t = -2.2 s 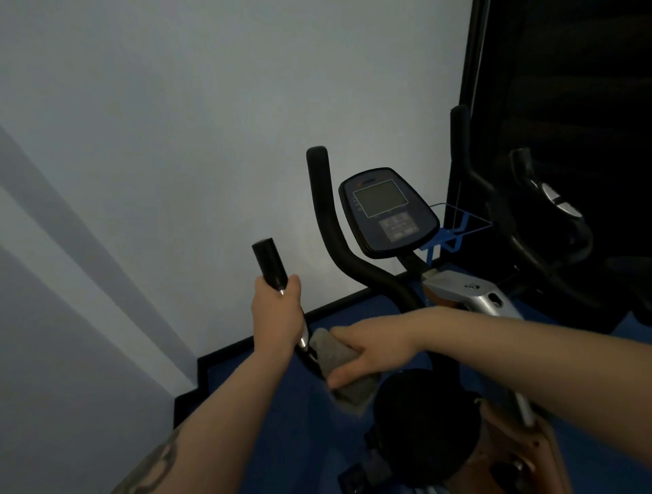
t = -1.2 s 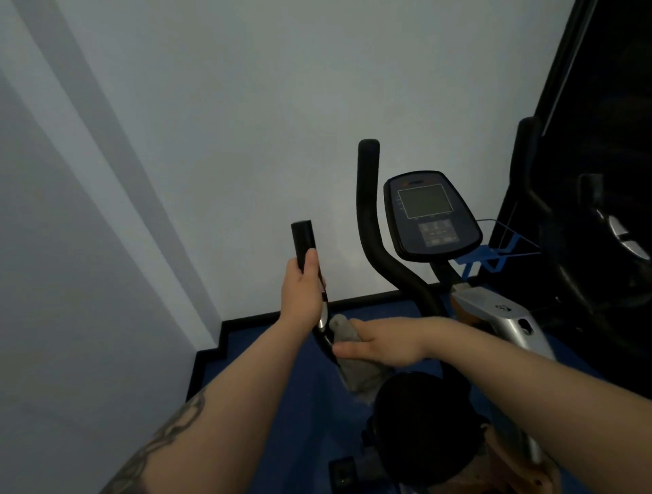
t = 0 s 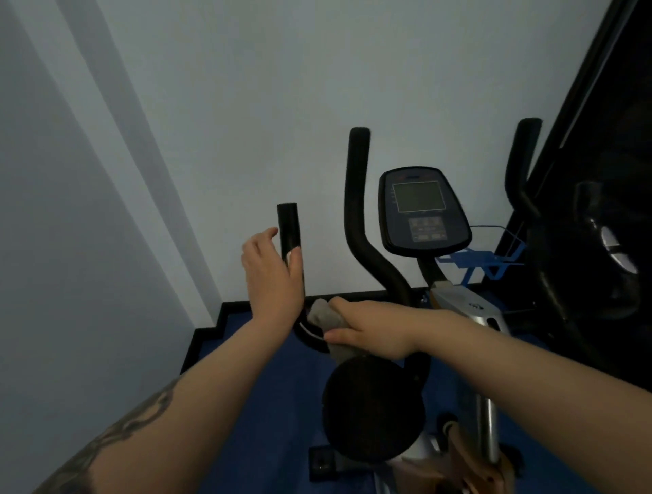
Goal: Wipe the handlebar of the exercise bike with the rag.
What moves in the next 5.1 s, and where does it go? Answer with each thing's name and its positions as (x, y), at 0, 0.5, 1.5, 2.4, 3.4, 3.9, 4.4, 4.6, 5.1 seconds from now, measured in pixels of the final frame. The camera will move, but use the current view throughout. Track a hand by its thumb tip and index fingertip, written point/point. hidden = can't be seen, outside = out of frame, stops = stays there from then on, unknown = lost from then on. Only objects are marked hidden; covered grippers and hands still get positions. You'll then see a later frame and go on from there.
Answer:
gray rag: (332, 326) (436, 260) (394, 289) (390, 268) (394, 287) (389, 273) (385, 269) (398, 289) (406, 296)
left hand: (295, 249)/(277, 232) (371, 295)/(363, 310) (363, 303)/(346, 328) (355, 324)/(335, 333) (315, 284)/(329, 285) (333, 280)/(333, 287) (324, 276)/(326, 291) (319, 274)/(327, 290) (308, 263)/(324, 266)
right hand: (321, 333)/(335, 324) (444, 223)/(427, 234) (384, 289)/(394, 260) (389, 258)/(395, 266) (393, 282)/(390, 273) (381, 269)/(391, 263) (381, 256)/(387, 260) (395, 288)/(399, 266) (400, 292)/(395, 270)

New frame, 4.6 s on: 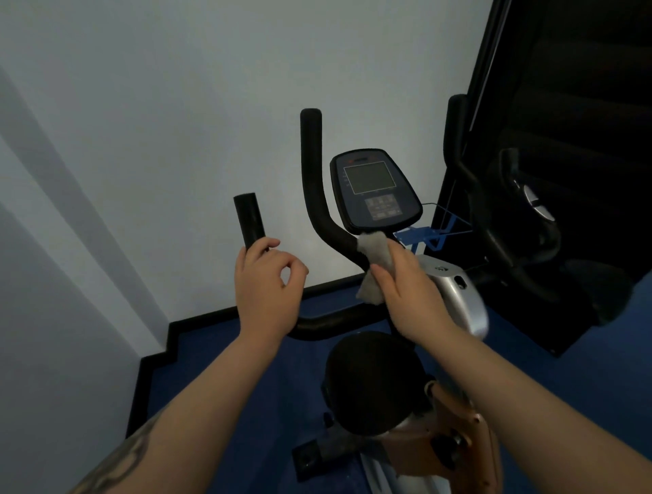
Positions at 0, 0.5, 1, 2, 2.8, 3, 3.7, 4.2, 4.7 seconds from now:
gray rag: (374, 264) (387, 267) (326, 316) (314, 317) (307, 323) (289, 325) (267, 247) (251, 219) (255, 226)
left hand: (294, 262)/(303, 277) (281, 253)/(298, 253) (265, 255)/(265, 226) (263, 257)/(268, 224) (265, 259)/(247, 220) (264, 257)/(243, 217) (246, 247)/(245, 226) (247, 245)/(238, 226) (253, 251)/(242, 233)
right hand: (372, 263)/(371, 242) (380, 265)/(373, 244) (319, 305)/(341, 323) (320, 341)/(324, 324) (302, 335)/(316, 324) (266, 321)/(288, 327) (251, 237)/(259, 245) (244, 215)/(249, 208) (244, 219)/(250, 222)

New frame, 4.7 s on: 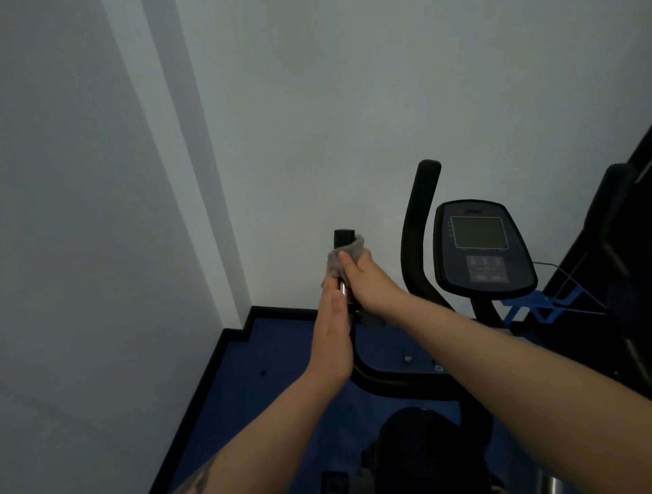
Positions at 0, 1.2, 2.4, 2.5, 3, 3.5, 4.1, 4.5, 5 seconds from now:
gray rag: (346, 257) (377, 369) (362, 377) (376, 375) (372, 375) (390, 336) (468, 367) (468, 357) (454, 343)
left hand: (339, 288)/(334, 264) (344, 304)/(339, 282) (352, 297)/(367, 276) (356, 300)/(368, 296) (353, 298)/(368, 302) (353, 298)/(370, 299) (411, 340)/(392, 368) stops
right hand: (338, 250)/(343, 251) (377, 390)/(385, 369) (348, 374)/(366, 376) (363, 383)/(381, 377) (357, 384)/(380, 374) (385, 331)/(381, 334) (475, 368)/(480, 330) (480, 354)/(482, 329) (462, 339)/(466, 336)

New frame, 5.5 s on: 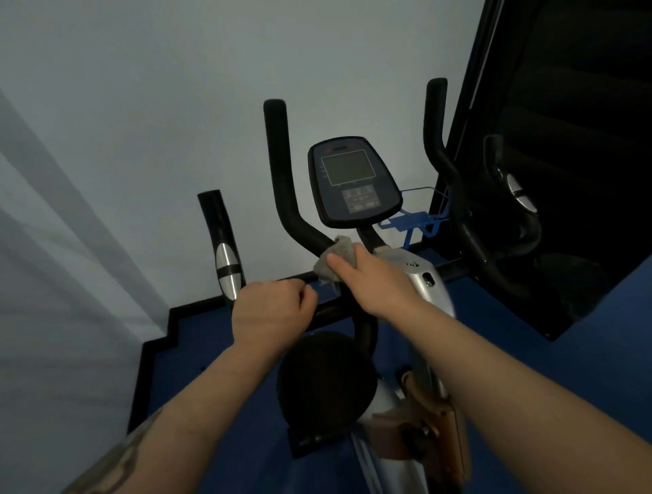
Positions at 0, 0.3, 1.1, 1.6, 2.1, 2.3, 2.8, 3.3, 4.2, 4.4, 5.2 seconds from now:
gray rag: (335, 260) (343, 267) (378, 255) (346, 282) (337, 268) (329, 266) (332, 267) (335, 270) (330, 268) (330, 266) (395, 249)
left hand: (306, 283)/(294, 311) (306, 296)/(290, 318) (302, 294)/(288, 323) stops
right hand: (328, 252)/(340, 253) (349, 269)/(347, 235) (377, 239)/(369, 216) (334, 292)/(361, 236) (335, 279)/(334, 235) (326, 258)/(325, 221) (331, 269)/(340, 225) (332, 282)/(338, 237) (329, 263)/(331, 238) (331, 267)/(337, 231) (405, 247)/(400, 204)

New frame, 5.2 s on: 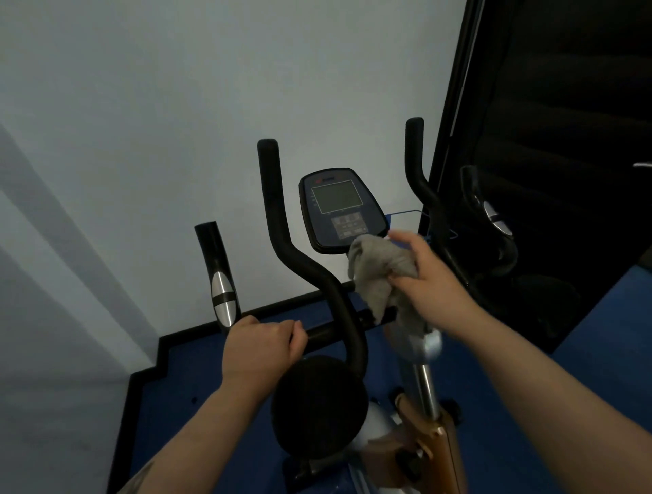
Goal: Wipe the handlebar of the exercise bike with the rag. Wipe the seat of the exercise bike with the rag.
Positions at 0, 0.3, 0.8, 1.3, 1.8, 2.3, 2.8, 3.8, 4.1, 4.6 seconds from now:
gray rag: (381, 273) (367, 301) (349, 305) (355, 295) (359, 358) (360, 388) (325, 393) outside outside outside
left hand: (295, 318)/(282, 348) (294, 317)/(283, 349) (295, 315)/(283, 348) (290, 314)/(311, 317) (287, 357)/(312, 352) (267, 360)/(312, 359) (243, 368)/(306, 360) outside outside outside
right hand: (391, 272)/(384, 231) (361, 319)/(351, 277) (340, 323)/(345, 274) (355, 301)/(347, 272) (347, 397)/(348, 349) (333, 412)/(341, 364) (282, 425)/(283, 369) outside outside outside

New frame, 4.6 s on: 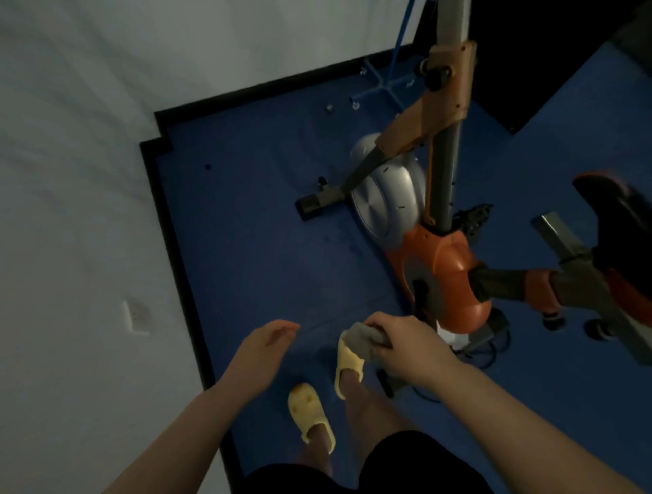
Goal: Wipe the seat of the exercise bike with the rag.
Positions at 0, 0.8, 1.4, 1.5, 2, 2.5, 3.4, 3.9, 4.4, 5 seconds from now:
gray rag: (364, 342) (480, 410) outside outside outside outside outside outside outside outside
left hand: (292, 328)/(303, 325) (422, 380)/(431, 374) (601, 490)/(606, 482) (607, 493)/(616, 489) outside outside outside outside outside outside
right hand: (373, 343)/(362, 323) (485, 410)/(470, 385) outside outside outside outside outside outside outside outside

